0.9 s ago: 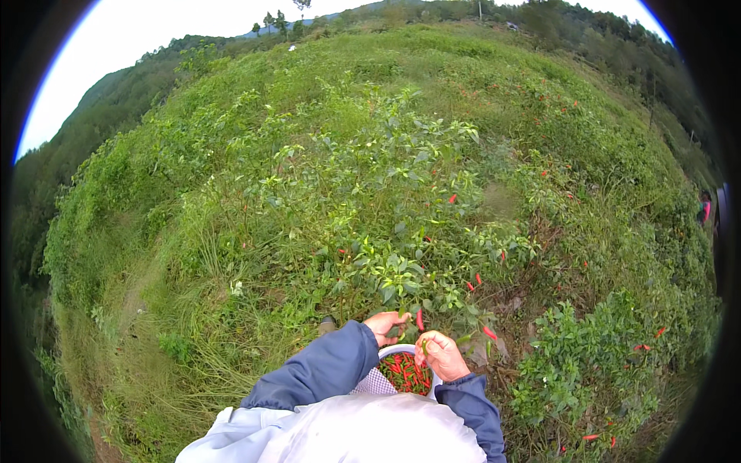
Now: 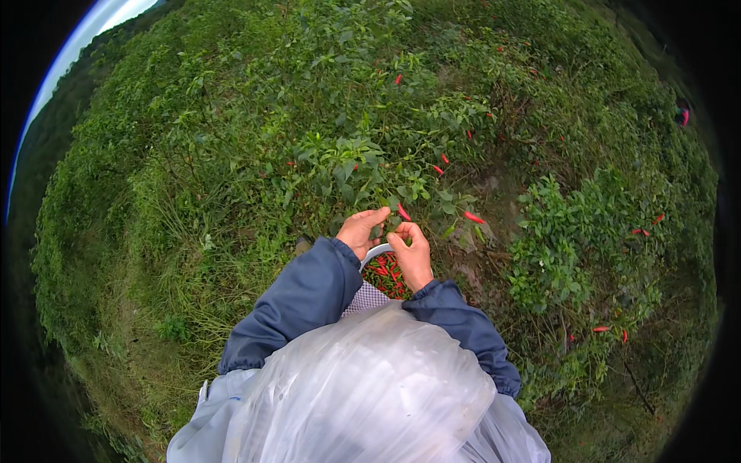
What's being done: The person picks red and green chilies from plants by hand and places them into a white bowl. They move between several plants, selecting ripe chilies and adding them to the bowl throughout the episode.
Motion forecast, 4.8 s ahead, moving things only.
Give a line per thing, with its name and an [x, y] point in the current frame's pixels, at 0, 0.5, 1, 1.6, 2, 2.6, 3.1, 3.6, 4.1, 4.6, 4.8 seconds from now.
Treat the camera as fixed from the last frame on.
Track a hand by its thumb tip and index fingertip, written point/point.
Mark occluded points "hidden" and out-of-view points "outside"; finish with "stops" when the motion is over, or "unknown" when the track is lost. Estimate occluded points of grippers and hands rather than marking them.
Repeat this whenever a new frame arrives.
long green chili: hidden hidden hidden hidden [375, 212] [365, 209] [360, 219] [355, 217] [365, 216] [359, 215] [357, 211]
small handful of chilies: [401, 237] [390, 242] [391, 238] [393, 235] [394, 235] [385, 237] [388, 236] [397, 232] [389, 234] [399, 234] [389, 228]
left hand: [384, 208]/[384, 213] [377, 207]/[379, 211] [385, 229]/[385, 233] [384, 214]/[386, 219] [376, 216]/[374, 217] [380, 215]/[373, 218] [375, 229]/[376, 232] [371, 225]/[368, 231] [386, 223]/[378, 225] [380, 226]/[379, 224] [376, 220]/[372, 220]
right hand: [389, 234]/[396, 234] [395, 241]/[389, 238] [400, 215]/[400, 218] [391, 227]/[395, 240] [392, 233]/[397, 239] [377, 239]/[383, 241] [383, 236]/[386, 238] [397, 227]/[397, 234] [387, 237]/[386, 245] [389, 234]/[393, 237] [383, 233]/[391, 230]

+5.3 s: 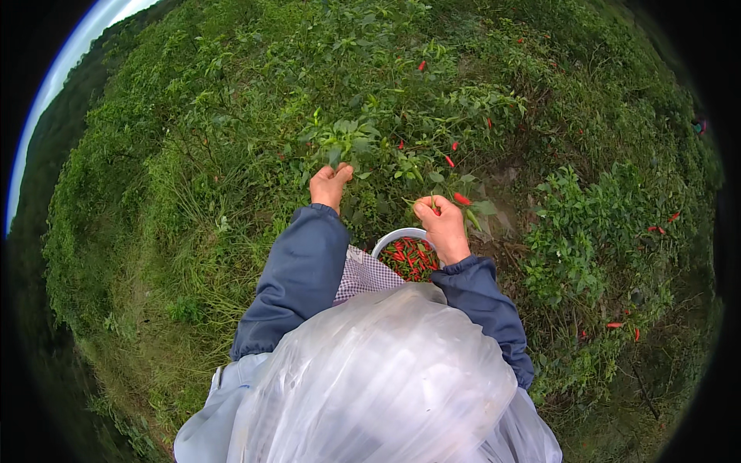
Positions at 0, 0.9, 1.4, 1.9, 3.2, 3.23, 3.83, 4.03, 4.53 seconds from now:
small handful of chilies: [431, 206] [374, 242] [369, 241] [366, 248] hidden hidden hidden hidden hidden
left hand: [347, 166]/[344, 165] [355, 246]/[359, 251] [341, 241]/[350, 243] [347, 251]/[351, 259] [323, 338]/[318, 334] [326, 332]/[321, 328] [342, 311]/[339, 310] [344, 300]/[344, 298] [359, 280]/[369, 280]
right hand: [414, 207]/[419, 206] [366, 247]/[369, 248] [365, 239]/[368, 240] [371, 239]/[367, 243] [443, 275]/[448, 278] [443, 274]/[447, 276] [457, 269]/[459, 263] [437, 248]/[434, 232] [361, 302]/[357, 298]

